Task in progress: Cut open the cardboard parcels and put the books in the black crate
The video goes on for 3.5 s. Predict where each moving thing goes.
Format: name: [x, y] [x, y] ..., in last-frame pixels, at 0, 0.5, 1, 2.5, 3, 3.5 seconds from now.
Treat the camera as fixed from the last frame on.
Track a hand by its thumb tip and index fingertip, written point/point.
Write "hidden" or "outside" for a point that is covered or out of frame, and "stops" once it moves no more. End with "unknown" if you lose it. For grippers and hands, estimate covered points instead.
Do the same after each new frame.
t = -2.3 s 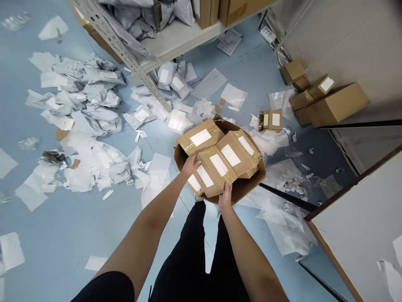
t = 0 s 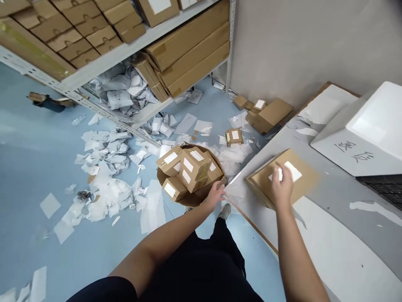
cardboard parcel with white labels: [193, 169] [189, 167] [196, 169] [287, 259] [323, 219] [309, 213]
right hand: [276, 171]/[275, 163] [197, 157]/[200, 156] [193, 159]/[198, 156] outside/[331, 296] [379, 257]/[369, 247] unknown

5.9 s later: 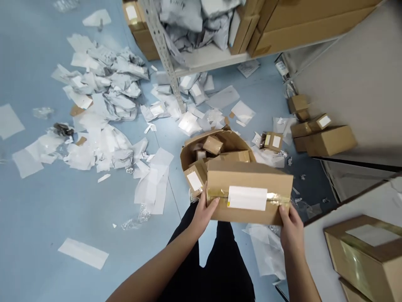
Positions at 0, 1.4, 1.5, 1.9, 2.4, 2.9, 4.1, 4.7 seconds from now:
long cardboard parcel with shiny yellow tape: [249, 195] outside outside outside outside outside outside outside
left hand: [217, 205]/[210, 187] outside outside outside outside outside outside outside
right hand: [281, 206]/[280, 197] outside outside outside outside outside outside outside

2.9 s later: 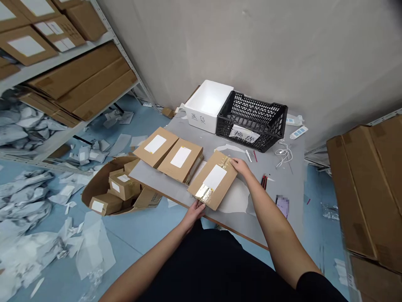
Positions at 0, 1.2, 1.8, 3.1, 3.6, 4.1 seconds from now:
long cardboard parcel with shiny yellow tape: [214, 179] [235, 180] [233, 182] [236, 176] [233, 181] [234, 180]
left hand: [204, 204]/[203, 198] [214, 159]/[216, 159] [217, 164]/[217, 167] [221, 160]/[218, 158] [210, 172]/[211, 171] [214, 163]/[214, 162]
right hand: [231, 162]/[229, 160] [269, 184]/[265, 179] [261, 181]/[260, 177] unknown

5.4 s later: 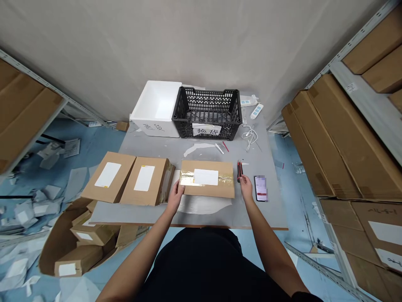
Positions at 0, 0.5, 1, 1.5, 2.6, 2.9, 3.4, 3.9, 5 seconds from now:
red and black utility knife: [239, 170] [241, 168] [242, 172] [236, 181] [197, 178] [175, 183] [173, 180] [174, 180] [233, 183]
left hand: [184, 185]/[181, 179] [184, 185]/[182, 181] [184, 185]/[181, 180] [184, 186]/[181, 181] [186, 191]/[182, 182] [187, 193]/[183, 184] [192, 195]/[187, 185] stops
right hand: [240, 177]/[240, 175] [236, 175]/[239, 172] [242, 179]/[240, 175] [240, 183]/[238, 185] [215, 181]/[215, 178] [201, 181]/[194, 175] [198, 178]/[189, 173] [202, 177]/[190, 175] [256, 185]/[240, 180]

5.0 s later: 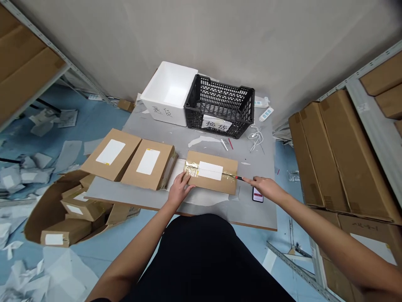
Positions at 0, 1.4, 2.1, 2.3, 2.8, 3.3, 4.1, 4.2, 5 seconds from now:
red and black utility knife: [244, 180] [250, 183] [249, 185] [247, 185] [247, 192] [249, 191] [246, 195] [246, 195] [250, 202]
left hand: [194, 185]/[191, 176] [208, 170]/[212, 159] stops
right hand: [259, 185]/[244, 178] [252, 188]/[250, 180] [251, 188]/[249, 181] [250, 189]/[248, 182] [249, 196]/[247, 188] [252, 197]/[250, 189] [250, 201]/[248, 192] [250, 201]/[248, 192] [251, 209]/[250, 200]

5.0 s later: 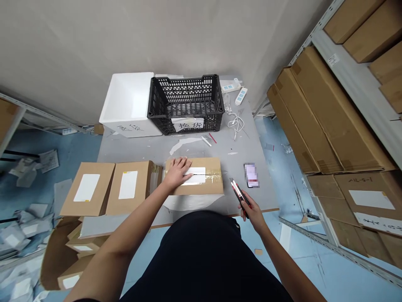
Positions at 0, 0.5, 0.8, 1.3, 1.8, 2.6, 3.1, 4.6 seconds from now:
long cardboard parcel with shiny yellow tape: [194, 176] [200, 172] [204, 175] [201, 180] [201, 188] stops
red and black utility knife: [239, 194] [228, 166] [211, 147] [235, 177] [238, 171] [241, 183] [242, 186] [244, 201]
left hand: [191, 174]/[191, 162] [193, 174]/[189, 162] [201, 191]/[198, 184] [187, 170]/[179, 158] [198, 188]/[196, 171] [200, 184]/[200, 171] [202, 192]/[200, 176] [204, 190]/[200, 173]
right hand: [240, 202]/[241, 191] [228, 171]/[228, 167] [211, 152]/[211, 150] [237, 182]/[236, 178] [239, 176]/[238, 172] [244, 190]/[241, 179] [244, 192]/[241, 182] [250, 207]/[245, 196]

